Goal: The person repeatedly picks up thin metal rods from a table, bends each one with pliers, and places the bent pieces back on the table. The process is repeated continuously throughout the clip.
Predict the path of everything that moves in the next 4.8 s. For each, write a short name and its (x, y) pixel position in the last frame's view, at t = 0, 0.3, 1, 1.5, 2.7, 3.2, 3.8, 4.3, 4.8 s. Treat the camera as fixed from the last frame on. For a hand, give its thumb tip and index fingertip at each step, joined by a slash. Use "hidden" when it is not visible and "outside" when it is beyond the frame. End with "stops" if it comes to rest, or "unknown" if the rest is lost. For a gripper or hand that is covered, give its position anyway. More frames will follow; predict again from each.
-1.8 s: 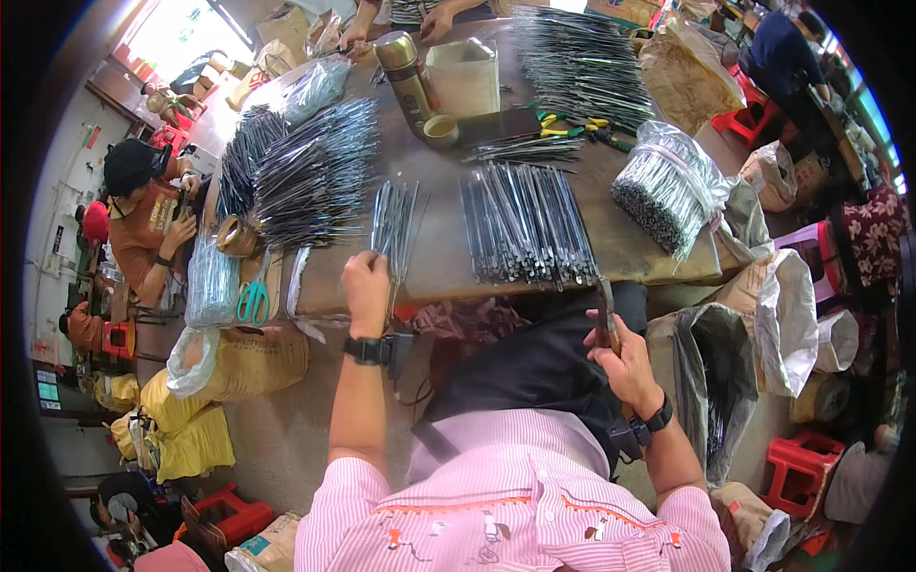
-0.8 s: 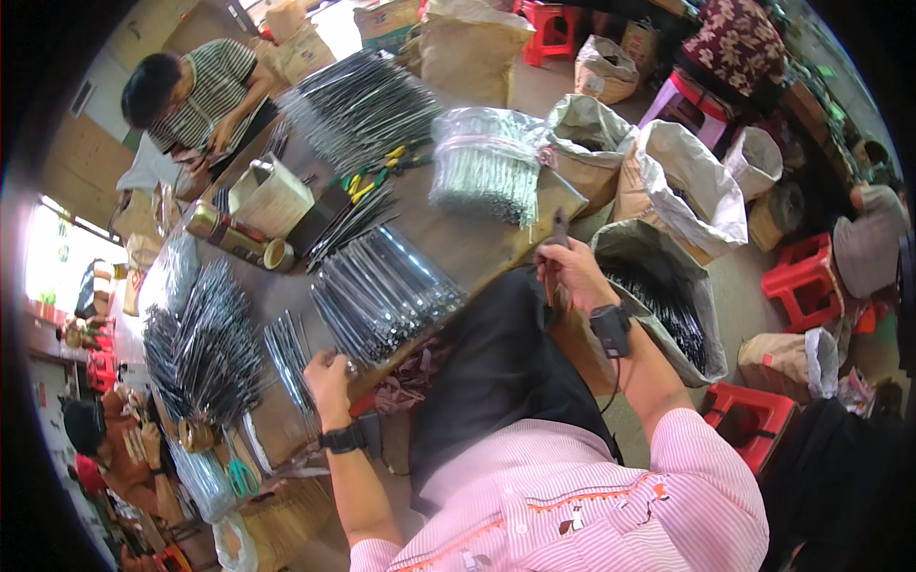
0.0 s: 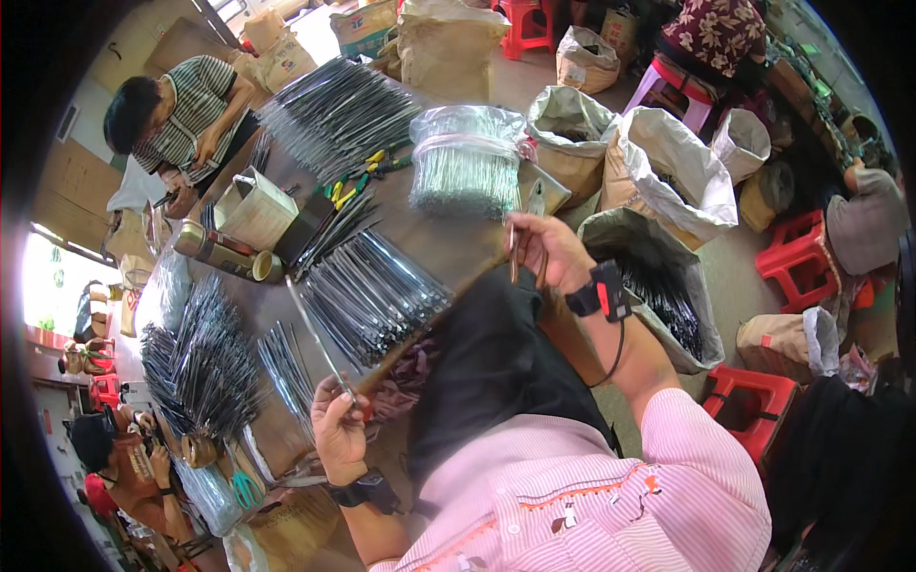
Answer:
pliers with orange-brown handles: (531, 237) (513, 274) (495, 312) (468, 327) (506, 320) (511, 340) (499, 342) (447, 344) (491, 303)
flat metal rod: (321, 343) (379, 351) (406, 352) (396, 351) (484, 346) (523, 370) (515, 350) (384, 365) (289, 374)
thin metal wire rod: (512, 214) (494, 271) (484, 308) (461, 317) (461, 337) (474, 322) (467, 325) (388, 359) (290, 373)
left hand: (346, 395)/(338, 376) (399, 389)/(395, 374) (442, 378)/(429, 368) (434, 375)/(422, 365) (455, 362)/(453, 355) (455, 363)/(454, 346) (458, 365)/(451, 345) (384, 390)/(372, 375) (313, 393)/(300, 394)
right hand: (514, 221)/(511, 228) (491, 281)/(492, 274) (464, 337)/(465, 325) (444, 350)/(442, 328) (497, 297)/(475, 319) (526, 380)/(489, 346) (522, 358)/(510, 347) (472, 366)/(454, 352) (504, 333)/(482, 325)

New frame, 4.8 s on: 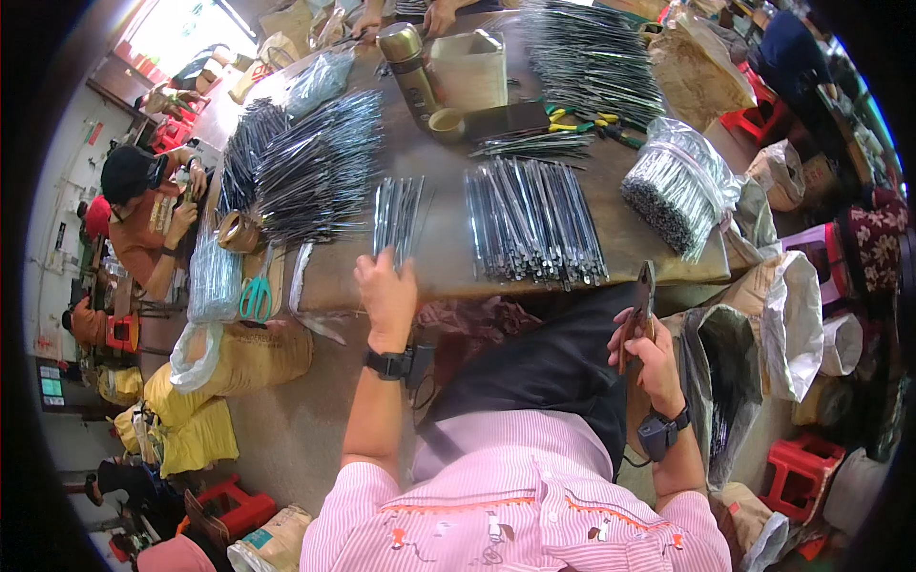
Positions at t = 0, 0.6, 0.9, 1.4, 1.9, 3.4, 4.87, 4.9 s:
pliers with orange-brown handles: (640, 312) (705, 295) (701, 262) (702, 287) (699, 281) (637, 302) (614, 353) (613, 353)
flat metal rod: hidden (448, 235) (453, 231) (425, 235) (498, 240) (577, 281) (631, 382) (631, 380)
thin metal wire rod: hidden hidden hidden (704, 258) (697, 257) (608, 310) (614, 317) (613, 317)
left hand: (409, 262)/(393, 253) (450, 256)/(449, 250) (441, 254)/(445, 251) (411, 283)/(416, 265) (474, 307)/(480, 289) (574, 359)/(583, 341) (577, 335)/(591, 326) (577, 335)/(590, 326)
right hand: (632, 343)/(618, 322) (700, 296)/(695, 285) (686, 260)/(683, 266) (707, 270)/(699, 274) (699, 260)/(693, 261) (611, 308)/(608, 298) (616, 379)/(614, 347) (617, 378)/(613, 350)

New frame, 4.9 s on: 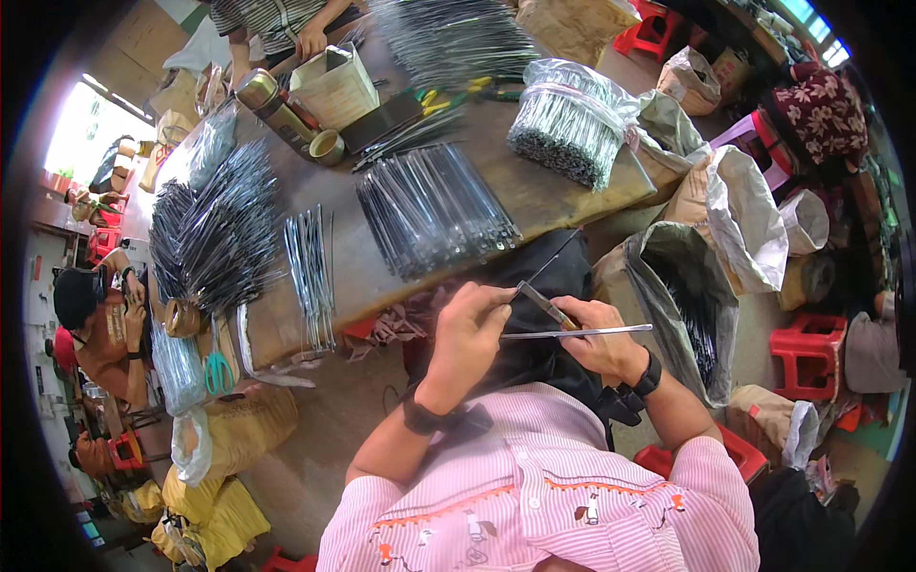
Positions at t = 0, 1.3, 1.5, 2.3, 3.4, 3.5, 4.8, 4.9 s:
pliers with orange-brown handles: (551, 309) (537, 276) (567, 274) (626, 190) (549, 248) (546, 250) (541, 251) (538, 254)
flat metal rod: hidden hidden (365, 230) (359, 246) (441, 262) (441, 258) (480, 243) (469, 262)
thin metal wire rod: hidden hidden hidden hidden (535, 248) (531, 251) (510, 279) (510, 277)
left hand: (502, 305)/(512, 292) (383, 263)/(365, 259) (369, 267)/(357, 260) (358, 281)/(359, 272) (459, 321)/(454, 307) (464, 319)/(458, 306) (485, 299)/(497, 299) (480, 287)/(490, 296)
right hand: (563, 333)/(550, 306) (539, 314)/(513, 276) (570, 306)/(558, 294) (609, 187)/(610, 193) (524, 266)/(525, 258) (520, 267)/(522, 259) (513, 267)/(512, 260) (508, 271)/(509, 262)

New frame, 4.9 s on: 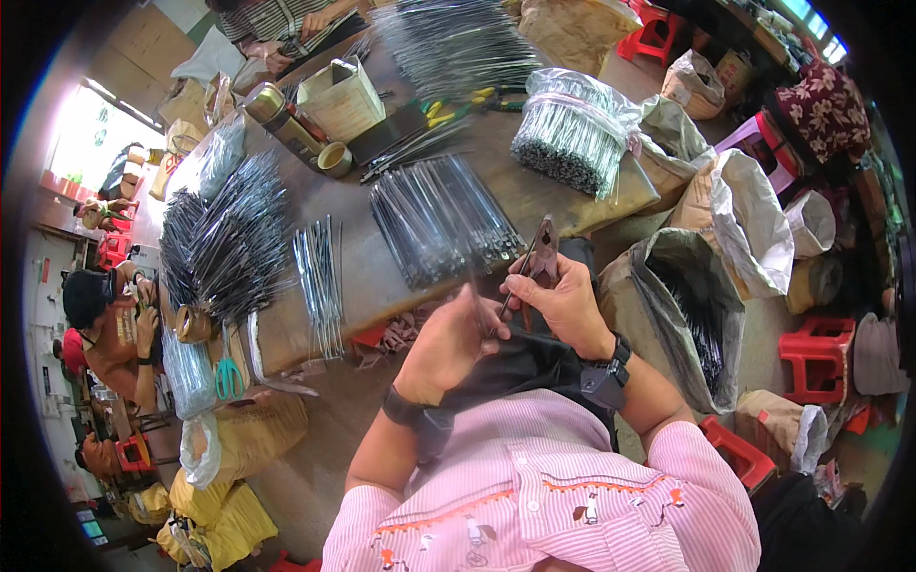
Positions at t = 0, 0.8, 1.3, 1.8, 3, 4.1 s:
pliers with orange-brown handles: (541, 263) (554, 263) (556, 264) (590, 295) (557, 302) (497, 299)
flat metal rod: (474, 272) (487, 262) (493, 266) (562, 324) (499, 305) hidden
left hand: (484, 296)/(495, 305) (503, 316)/(516, 291) (505, 323)/(518, 294) (507, 323)/(515, 303) (494, 318)/(493, 297) (427, 296)/(424, 292)
right hand: (511, 280)/(513, 272) (536, 256)/(533, 258) (537, 258)/(533, 261) (594, 297)/(562, 293) (570, 326)/(557, 305) (515, 315)/(516, 284)

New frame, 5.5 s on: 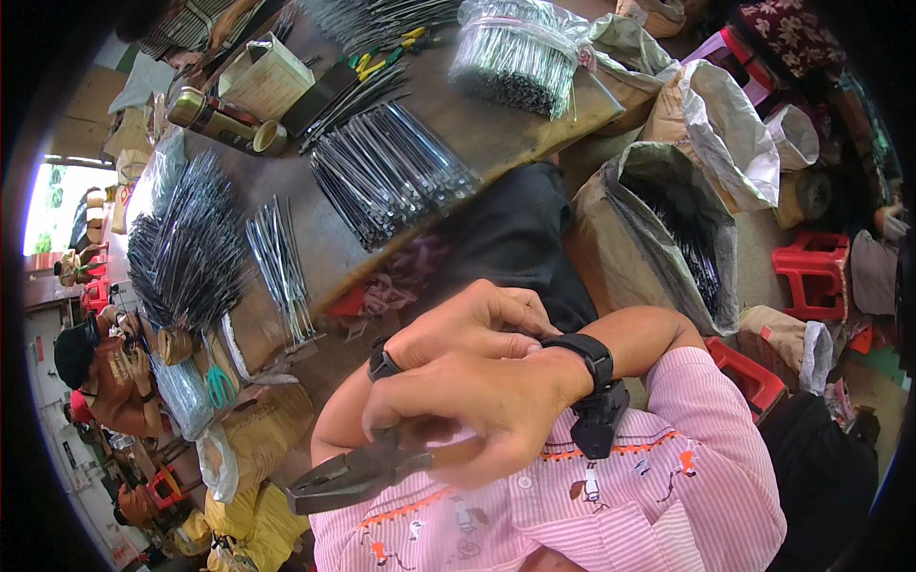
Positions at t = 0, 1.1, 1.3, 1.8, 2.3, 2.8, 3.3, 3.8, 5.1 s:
pliers with orange-brown handles: (384, 466) (389, 427) (374, 367) (355, 321) (566, 125) (639, 187) (613, 152) (606, 108) (548, 169)
flat metal rod: hidden hidden hidden hidden hidden hidden (326, 219) (303, 225) (406, 232)
left hand: (540, 359)/(551, 348) (567, 359)/(567, 335) (560, 347)/(563, 324) (529, 299)/(538, 278) (359, 257)/(362, 248) (352, 232)/(346, 235) (330, 237)/(340, 233) (320, 261)/(329, 249) (431, 291)/(423, 276)
right hand: (440, 469)/(396, 444) (410, 421)/(381, 369) (406, 377)/(378, 323) (395, 341)/(371, 292) (550, 144)/(552, 142) (645, 167)/(630, 169) (613, 143)/(602, 136) (580, 119)/(583, 116) (524, 174)/(522, 168)

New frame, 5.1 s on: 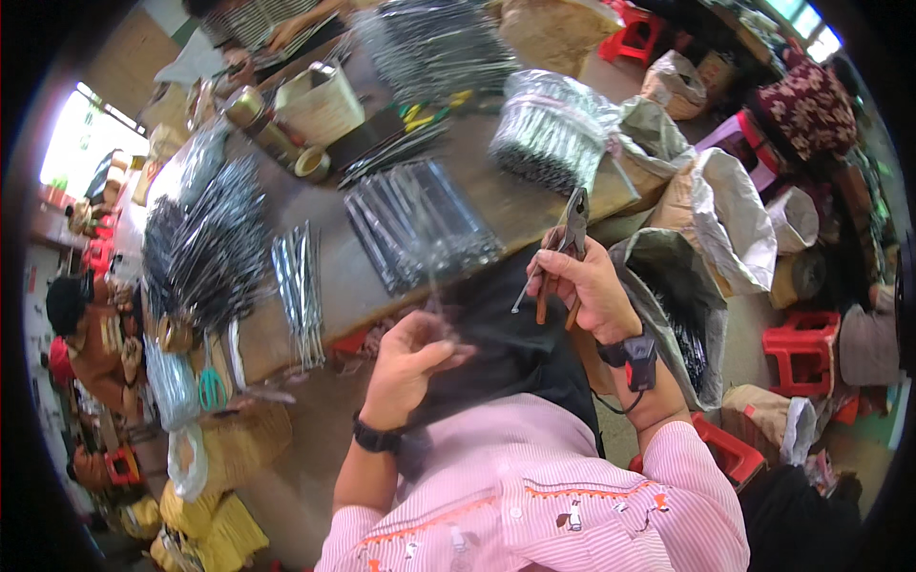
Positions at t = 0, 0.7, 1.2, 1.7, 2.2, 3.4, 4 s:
pliers with orange-brown handles: (568, 250) (515, 273) (517, 269) (518, 262) (535, 280) (523, 314) (516, 262)
flat metal rod: (434, 286) (413, 282) (449, 267) (448, 253) (503, 302) (543, 343) (302, 273)
thin metal wire rod: (541, 260) (493, 272) (482, 294) (477, 300) (481, 283) (497, 279) (305, 273)
left hand: (448, 343)/(442, 328) (452, 328)/(444, 314) (474, 350)/(474, 327) (445, 284)/(462, 298) (467, 307)/(465, 299) (468, 320)/(474, 301) (314, 310)/(308, 303)
right hand: (547, 252)/(546, 245) (480, 290)/(485, 269) (488, 280)/(484, 266) (486, 270)/(488, 265) (518, 267)/(504, 278) (536, 326)/(524, 309) (516, 299)/(496, 281)

